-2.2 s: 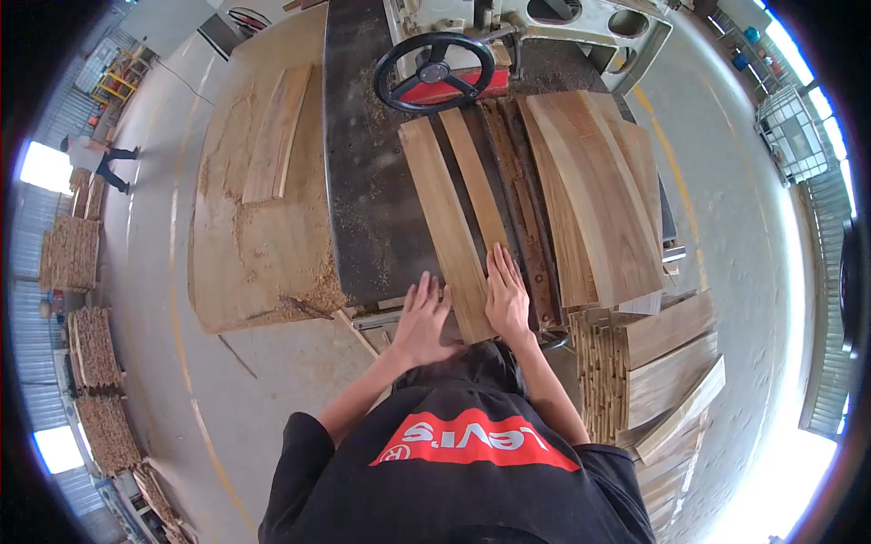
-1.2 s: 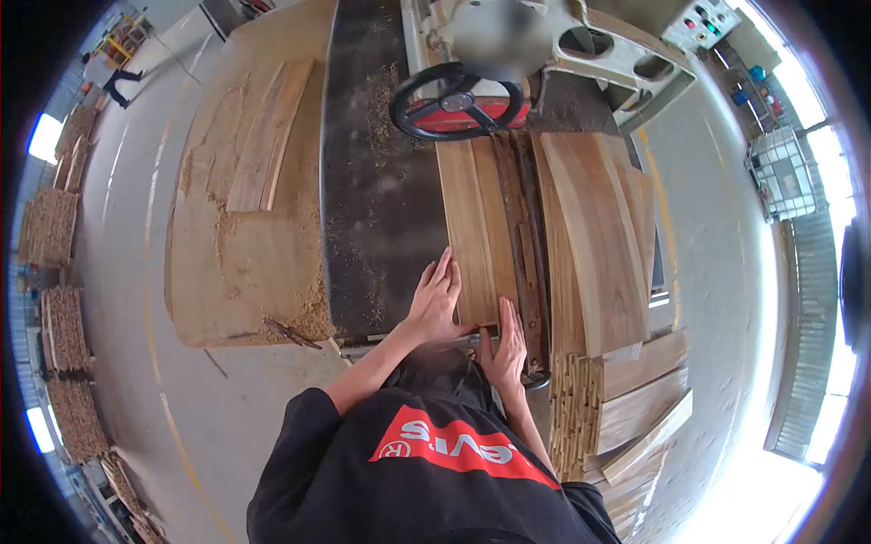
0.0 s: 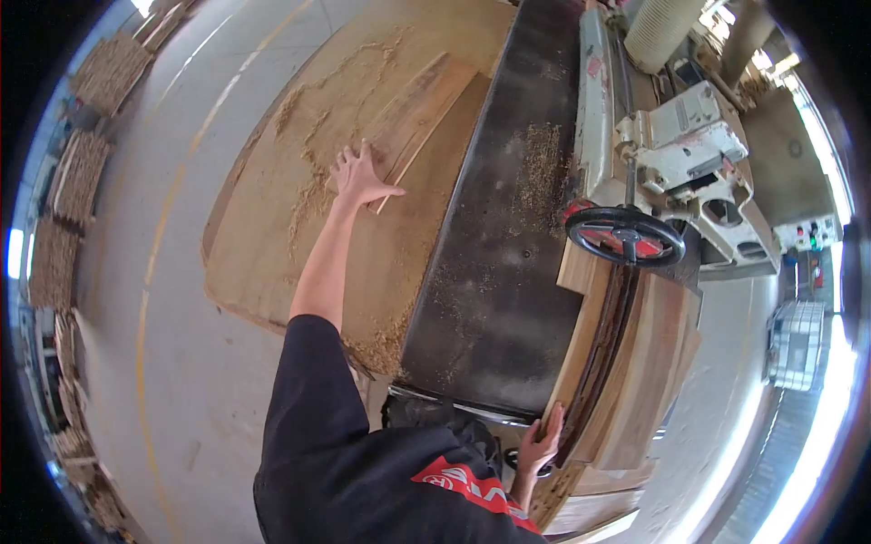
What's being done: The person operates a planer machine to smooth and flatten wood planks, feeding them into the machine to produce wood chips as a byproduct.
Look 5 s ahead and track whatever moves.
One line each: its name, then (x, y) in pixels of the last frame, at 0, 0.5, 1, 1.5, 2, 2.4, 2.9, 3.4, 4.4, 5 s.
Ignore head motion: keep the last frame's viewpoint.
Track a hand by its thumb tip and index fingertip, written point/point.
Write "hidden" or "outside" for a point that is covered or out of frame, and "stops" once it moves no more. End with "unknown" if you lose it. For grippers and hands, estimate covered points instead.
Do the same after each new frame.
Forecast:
long thin wood strip: (578, 347) (578, 347) (578, 347) (578, 347) (578, 347) (578, 347) (578, 347) (578, 347) (587, 379) (606, 423)
brown plank with knotty grain: (412, 125) (447, 227) (498, 355) (515, 371) (543, 358) (550, 338) (554, 297) (560, 265) hidden hidden
narrow brown wood plank: hidden hidden (509, 132) (509, 132) (509, 132) (509, 132) (509, 132) (508, 121) (515, 348) (559, 398)
left hand: (398, 193)/(360, 142) (393, 300)/(411, 280) (455, 434)/(449, 402) (481, 458)/(485, 415) (511, 453)/(519, 408) (525, 425)/(535, 370) (545, 367)/(555, 296) (482, 188)/(460, 162) (479, 428)/(460, 399) (504, 456)/(505, 427)
right hand: (540, 424)/(559, 406) (537, 423)/(561, 409) (545, 428)/(568, 415) (545, 430)/(573, 420) (542, 432)/(574, 421) (541, 431)/(570, 418) (541, 427)/(561, 411) (538, 428)/(560, 408) (534, 454)/(567, 436) (573, 464)/(586, 448)

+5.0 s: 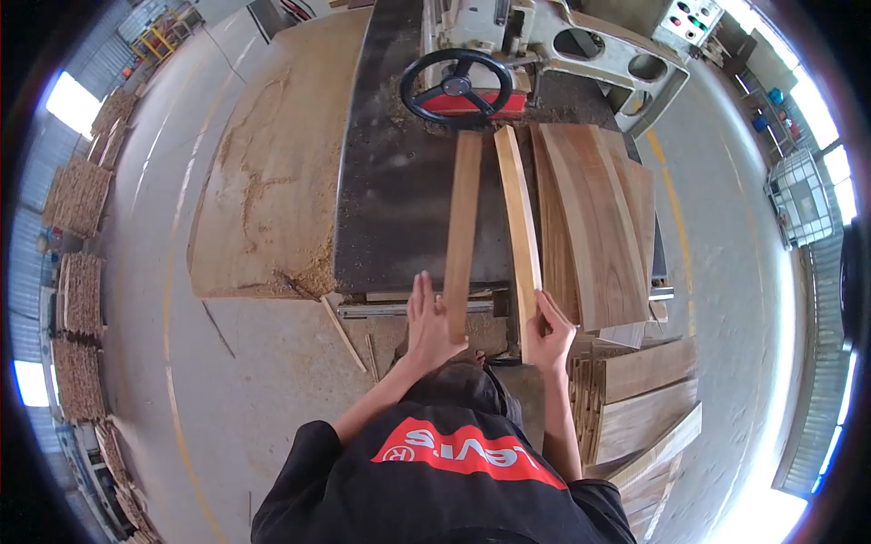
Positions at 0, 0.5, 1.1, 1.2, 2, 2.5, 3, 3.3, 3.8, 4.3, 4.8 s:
pale medium-width wood plank: hidden hidden (293, 67) (293, 67) (265, 118) (266, 173) (327, 197) (364, 205) (427, 231) (466, 224) (476, 197)
long thin wood strip: (521, 234) (520, 207) stops
narrow brown wood plank: (463, 234) (490, 225) (472, 172) (468, 163) (457, 136) (457, 136) hidden hidden hidden hidden hidden
left hand: (463, 340)/(442, 299) (499, 343)/(489, 292) (468, 295)/(483, 235) (460, 267)/(467, 211) (336, 158)/(311, 153) (308, 214)/(338, 196) (364, 259)/(397, 245) (407, 271)/(430, 266) (411, 258)/(442, 259) (482, 290)/(465, 256) (487, 258)/(479, 220)
right hand: (539, 318)/(541, 291) (519, 288)/(517, 273) (476, 236)/(478, 223) (477, 229)/(477, 217) (462, 170)/(459, 161) (409, 256)/(401, 240) (417, 298)/(415, 262) (448, 317)/(448, 274) (499, 355)/(505, 321) (495, 369)/(494, 377) (492, 321)/(477, 335)

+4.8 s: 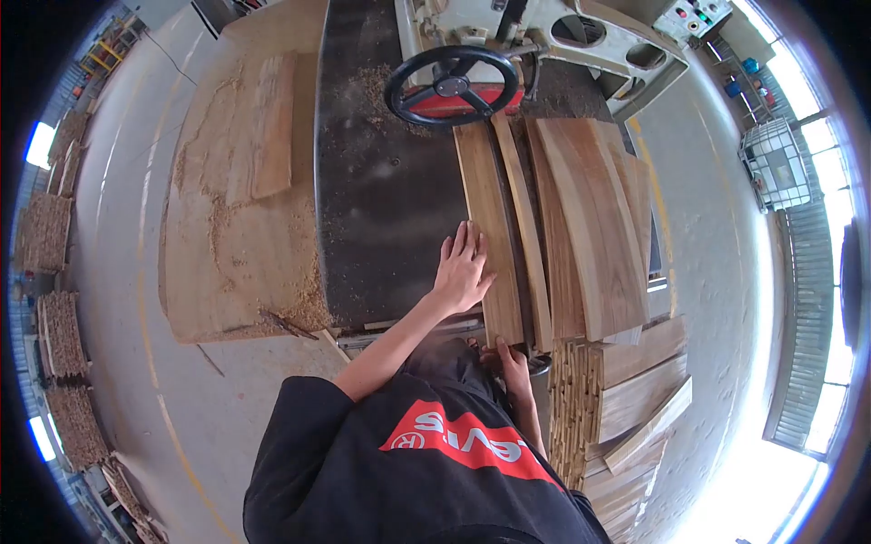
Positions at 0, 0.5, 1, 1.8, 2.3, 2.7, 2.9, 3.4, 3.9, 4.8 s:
pale medium-width wood plank: (490, 228) (466, 185) (463, 166) (459, 131) hidden hidden hidden hidden hidden hidden
brown plank with knotty grain: (272, 125) (272, 125) (268, 130) (280, 207) (305, 268) (306, 304) (312, 311) (345, 276) (419, 264) (478, 215)
left hand: (491, 276)/(481, 236) (463, 185)/(448, 155) (296, 183)/(247, 175) (279, 272)/(307, 243) (301, 344)/(333, 306) (309, 382)/(351, 338) (312, 390)/(350, 341) (395, 366)/(352, 338) (436, 369)/(396, 328) (471, 339)/(461, 290)
right hand: (501, 338)/(486, 351) (492, 253)/(481, 271) (488, 192)/(474, 209) (473, 238)/(465, 245) (469, 244)/(462, 248) (475, 267)/(466, 267) (474, 267)/(466, 266) (470, 269)/(465, 268) (458, 296)/(461, 281) (472, 291)/(474, 267)

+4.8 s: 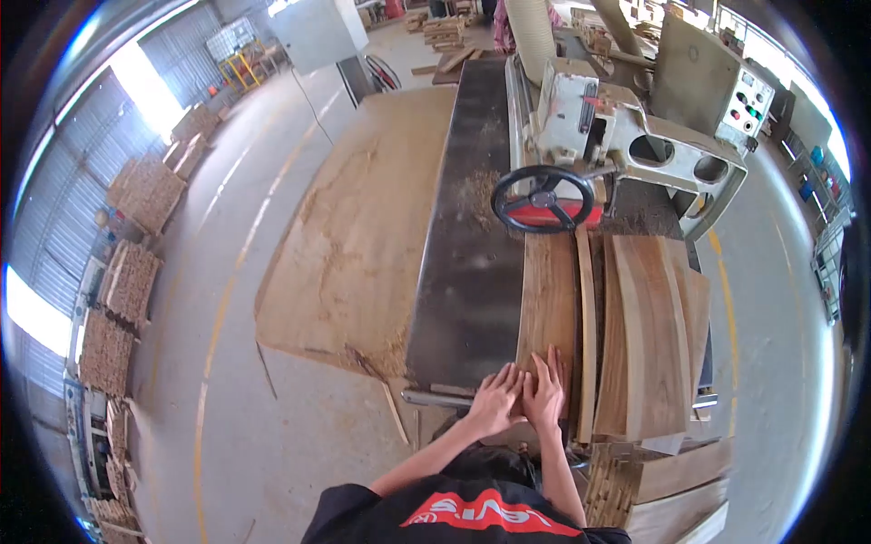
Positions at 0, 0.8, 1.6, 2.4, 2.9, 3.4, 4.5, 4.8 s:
brown plank with knotty grain: (548, 310) (548, 265) (488, 59) stops
wide board with pale edge: (651, 333) (651, 333) (651, 333) (651, 333) (651, 333) (651, 333) (656, 325) (642, 353)
left hand: (519, 418)/(522, 372) (523, 351)/(527, 308) (519, 330)/(501, 294) (518, 335)/(506, 306) (514, 335)/(506, 307) (517, 331)/(510, 305) (512, 331)/(510, 313) (540, 431)/(536, 358)
right hand: (530, 374)/(537, 354) (544, 305)/(543, 296) (570, 308)/(581, 289) (573, 343)/(602, 323) (570, 340)/(598, 319) (599, 340)/(618, 330) (645, 370)/(666, 351) (673, 401)/(647, 378)

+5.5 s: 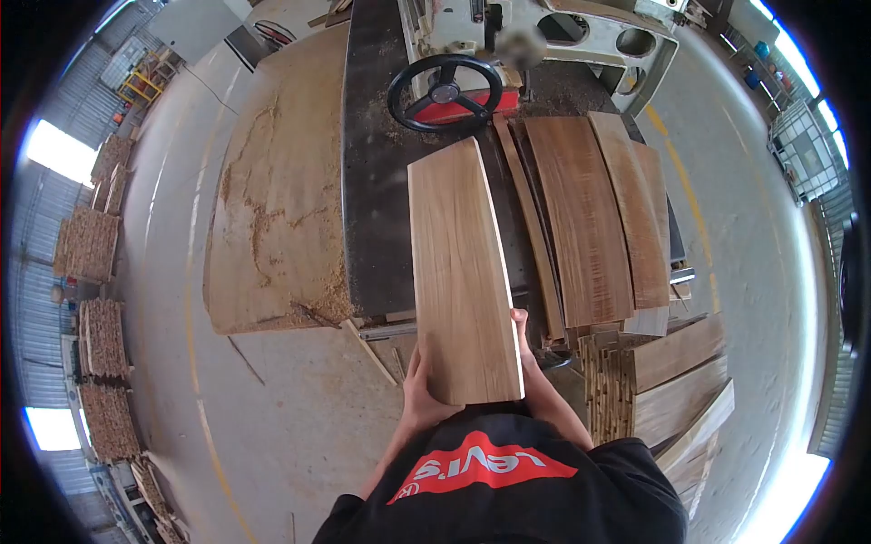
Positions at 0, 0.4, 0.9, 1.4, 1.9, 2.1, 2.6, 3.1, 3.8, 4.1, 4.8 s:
brown plank with knotty grain: outside outside outside outside outside outside outside (286, 101) (297, 139) (310, 196) (426, 237)
wide board with pale edge: (463, 272) (460, 245) (472, 213) (463, 186) (455, 165) (453, 159) (440, 142) stops
left hand: (469, 401)/(426, 334) (455, 361)/(430, 298) (474, 326)/(455, 274) (461, 276)/(444, 221) (466, 241)/(427, 191) (462, 249)/(421, 205) (442, 234)/(427, 207) (307, 145)/(285, 141) (303, 167)/(335, 160) (321, 233)/(356, 210) (471, 328)/(454, 297)
right hand: (509, 306)/(472, 308) (484, 308)/(511, 272) (469, 301)/(473, 258) (460, 238)/(462, 218) (450, 185)/(453, 172) (456, 175)/(453, 168) (478, 228)/(469, 223) (477, 226)/(468, 224) (479, 222)/(471, 219) (467, 235)/(464, 224) (482, 354)/(490, 346)

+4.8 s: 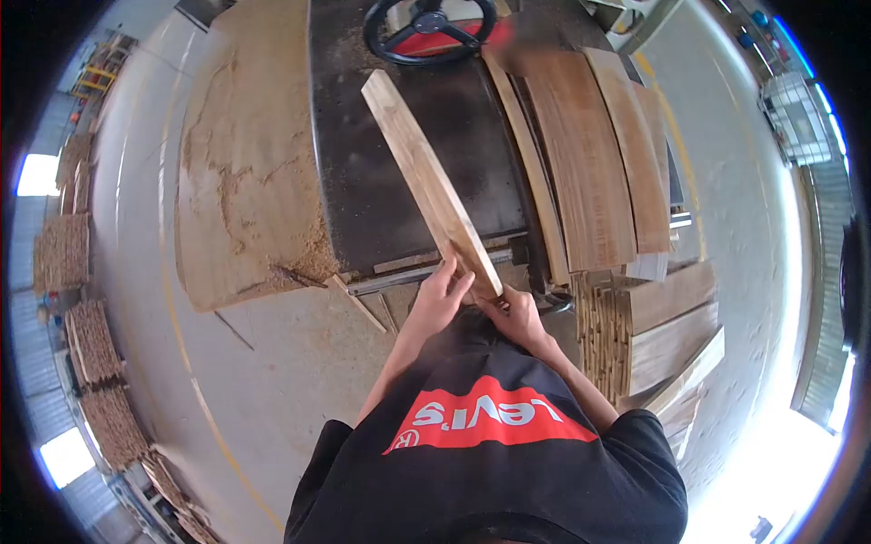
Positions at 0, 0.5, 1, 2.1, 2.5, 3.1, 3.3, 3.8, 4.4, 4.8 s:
brown plank with knotty grain: (431, 184) (515, 158) (500, 122) (436, 55) (436, 55) hidden hidden hidden hidden hidden
wide board with pale edge: (424, 75) (424, 75) (424, 75) (424, 75) (424, 75) (424, 75) (424, 75) (272, 52) (280, 90) (297, 211)
left hand: (472, 277)/(449, 242) (514, 288)/(489, 236) (517, 238)/(483, 190) (464, 149)/(446, 124) (460, 145)/(454, 135) (457, 144)/(452, 135) (457, 143)/(449, 133) (304, 97)/(275, 87) (277, 138)/(300, 125) (307, 283)/(352, 233)
right hand: (483, 302)/(490, 293) (511, 276)/(501, 282) (509, 231)/(493, 240) (473, 120)/(461, 132) (458, 149)/(454, 146) (456, 150)/(452, 144) (455, 151)/(451, 145) (446, 151)/(445, 155) (446, 153)/(446, 155) (448, 161)/(446, 162)

